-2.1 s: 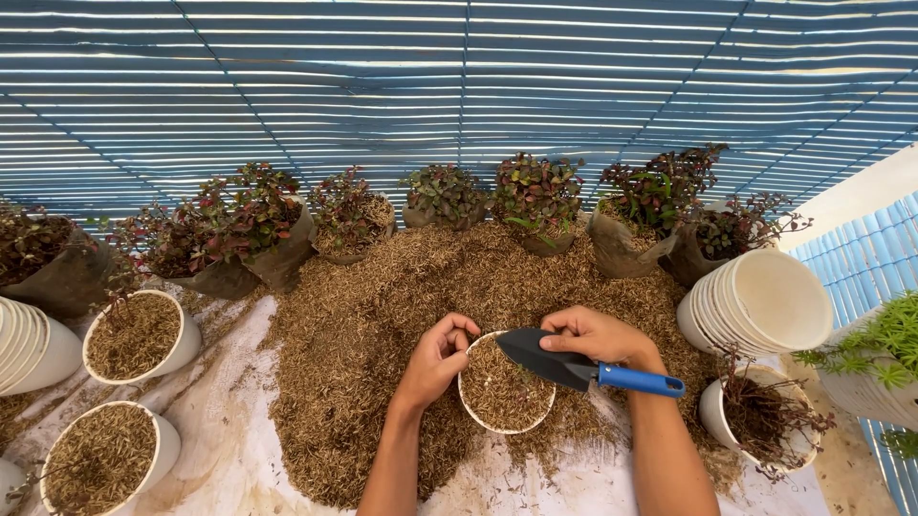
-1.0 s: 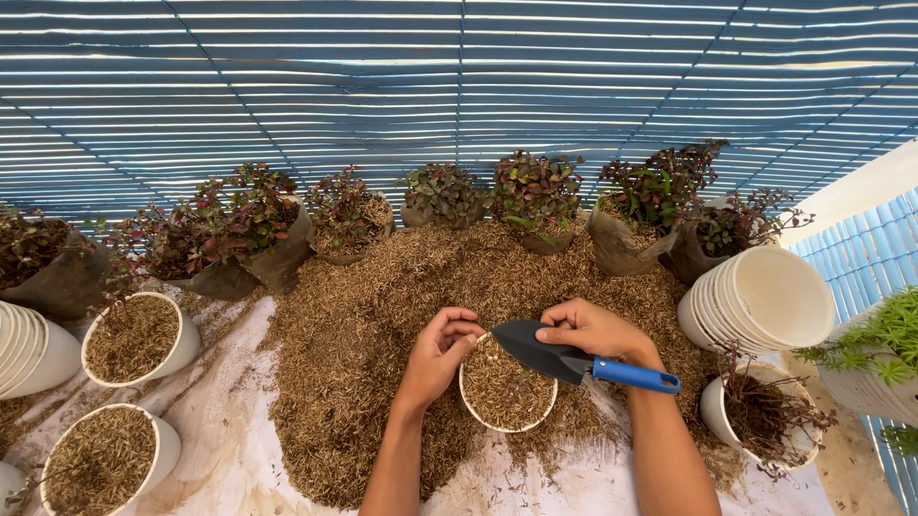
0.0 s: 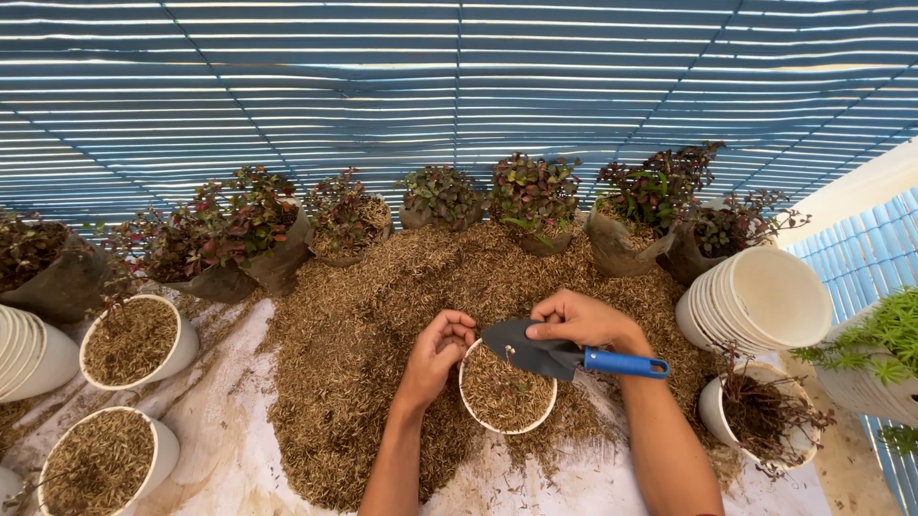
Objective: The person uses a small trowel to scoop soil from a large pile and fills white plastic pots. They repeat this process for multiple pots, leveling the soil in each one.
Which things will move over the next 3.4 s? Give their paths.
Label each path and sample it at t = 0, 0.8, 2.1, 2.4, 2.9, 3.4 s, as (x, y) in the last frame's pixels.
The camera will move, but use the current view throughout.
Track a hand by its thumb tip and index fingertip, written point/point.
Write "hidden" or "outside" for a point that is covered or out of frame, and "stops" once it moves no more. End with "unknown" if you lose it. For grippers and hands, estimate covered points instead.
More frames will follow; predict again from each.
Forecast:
small trowel with blue handle and black blade: (569, 355) (574, 350) (574, 346) (574, 348) (569, 352) (560, 322)
right hand: (525, 333)/(541, 343) (527, 324)/(540, 340) (528, 316)/(543, 333) (526, 320)/(537, 337) (521, 330)/(537, 347) (533, 281)/(534, 299)

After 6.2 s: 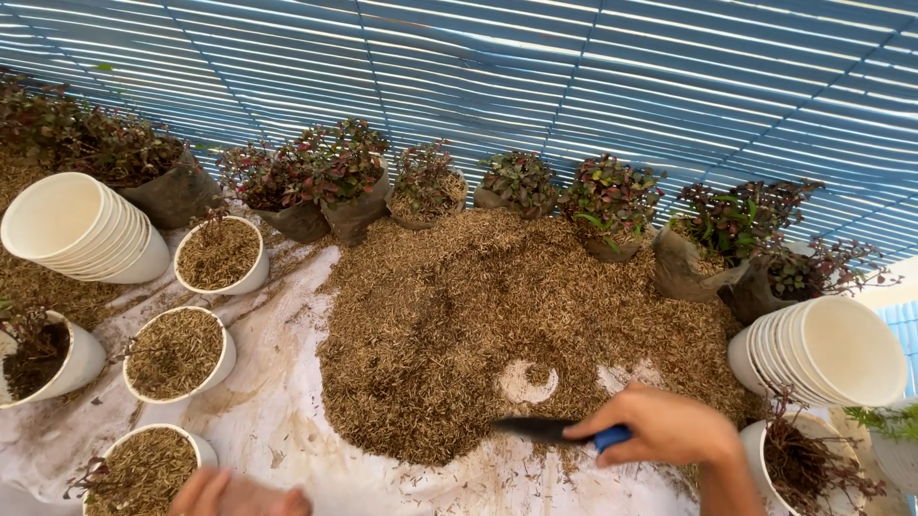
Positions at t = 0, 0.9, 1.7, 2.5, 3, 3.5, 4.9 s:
small trowel with blue handle and black blade: (571, 433) hidden (557, 376) (541, 392) (604, 360) (599, 428) (567, 351)

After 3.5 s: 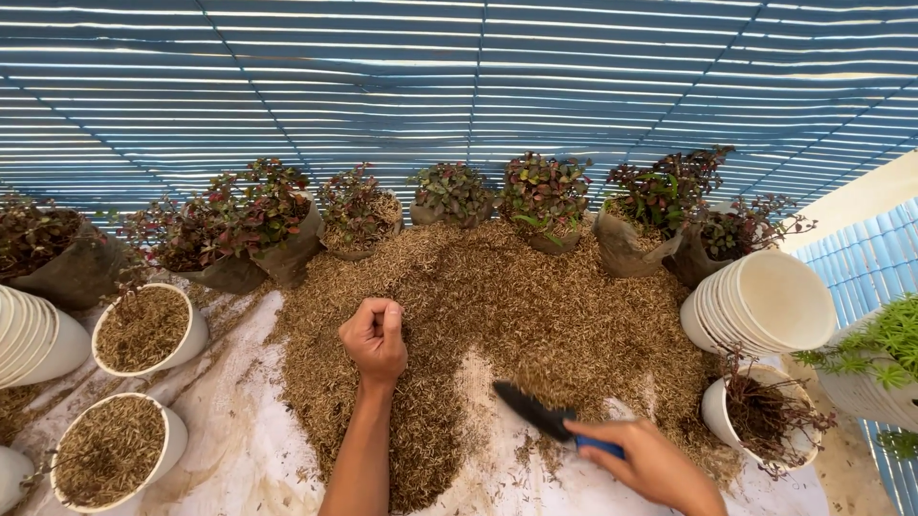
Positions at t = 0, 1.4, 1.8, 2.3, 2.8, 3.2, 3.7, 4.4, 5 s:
small trowel with blue handle and black blade: (556, 424) (513, 354) (600, 352) (564, 403) (582, 358) (573, 371) (550, 306) (552, 297) (556, 296)
right hand: (579, 455)/(561, 425) (519, 371)/(517, 347) (615, 382)/(599, 360) (584, 430)/(568, 410) (601, 379)/(588, 354) (591, 403)/(572, 377) (572, 319)/(575, 305) (575, 288)/(586, 273) (733, 277)/(839, 285)

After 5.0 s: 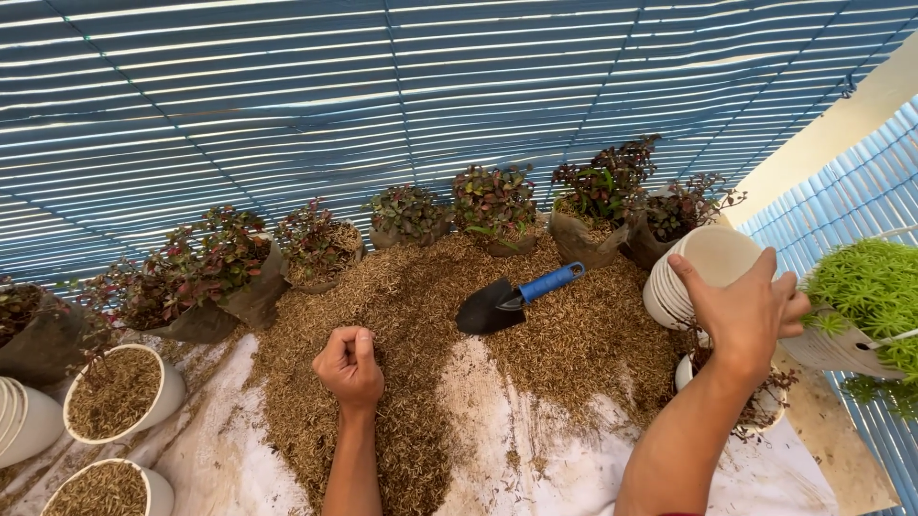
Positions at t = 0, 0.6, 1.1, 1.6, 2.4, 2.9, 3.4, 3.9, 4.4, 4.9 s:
small trowel with blue handle and black blade: (514, 300) (514, 300) (514, 300) (515, 298) (583, 286) (553, 273) (502, 281) (500, 282) (525, 295) (572, 307)
white plastic pot: (724, 272) (751, 251) (461, 370) (465, 369) (465, 373) stops
left hand: (360, 332)/(371, 346) (363, 330)/(373, 344) (426, 342)/(426, 329) (424, 355)/(440, 330) stops
right hand: (670, 257)/(767, 251) (688, 250)/(812, 228) (480, 435)/(440, 340) (542, 257)/(583, 271) (590, 299)/(596, 276) (561, 275)/(566, 256) (508, 272)/(511, 260) (511, 274)/(513, 260) (551, 283)/(546, 266) (584, 324)/(577, 295)

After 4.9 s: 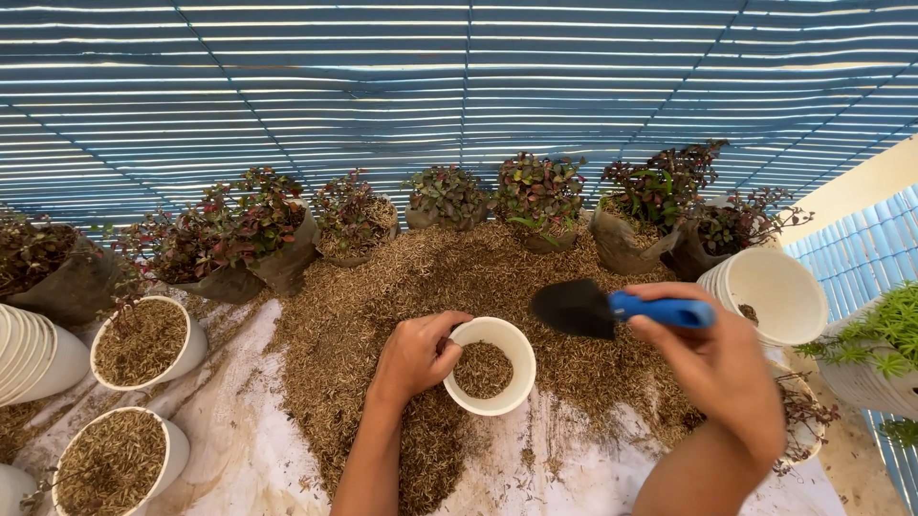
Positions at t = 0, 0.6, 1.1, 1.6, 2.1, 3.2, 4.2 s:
small trowel with blue handle and black blade: (617, 308) (563, 275) (539, 274) (572, 276) (525, 338) (517, 348) (524, 366)
right hand: (633, 327)/(628, 297) (578, 270)/(579, 255) (557, 266)/(560, 252) (609, 266)/(607, 250) (554, 349)/(536, 338) (507, 365)/(511, 344) (519, 402)/(514, 385)

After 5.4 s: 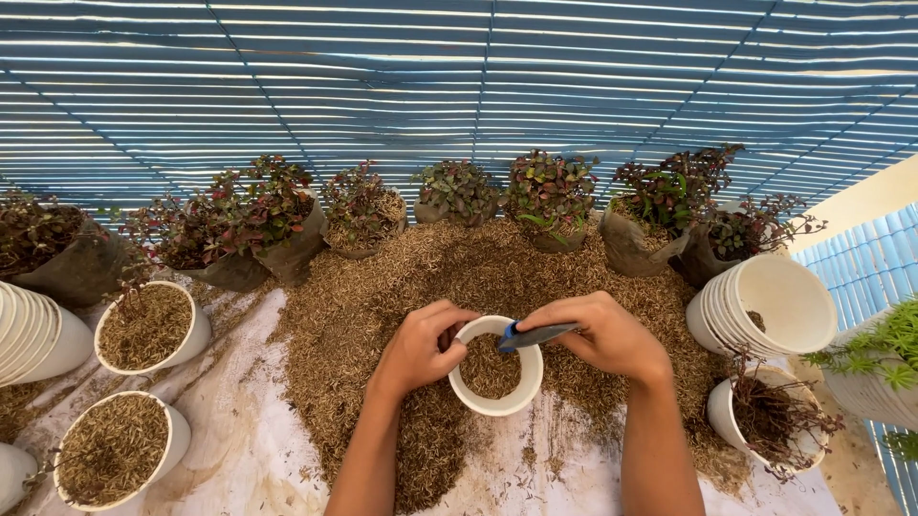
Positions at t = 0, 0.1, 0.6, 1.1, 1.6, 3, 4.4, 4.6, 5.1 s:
small trowel with blue handle and black blade: (531, 337) (529, 331) (514, 332) (513, 336) (508, 339) (510, 347) (516, 363) (508, 369) (499, 362)
left hand: (461, 341)/(479, 321) (460, 342)/(480, 319) (469, 330)/(485, 320) (466, 331)/(484, 315) (463, 334)/(485, 318) (467, 334)/(489, 318) (476, 329)/(487, 325) stops
right hand: (543, 326)/(517, 327) (545, 325)/(518, 325) (529, 329)/(517, 325) (530, 331)/(512, 326) (530, 339)/(505, 328) (530, 345)/(499, 337) (532, 359)/(499, 358) (523, 363)/(491, 362) (510, 361)/(482, 353)

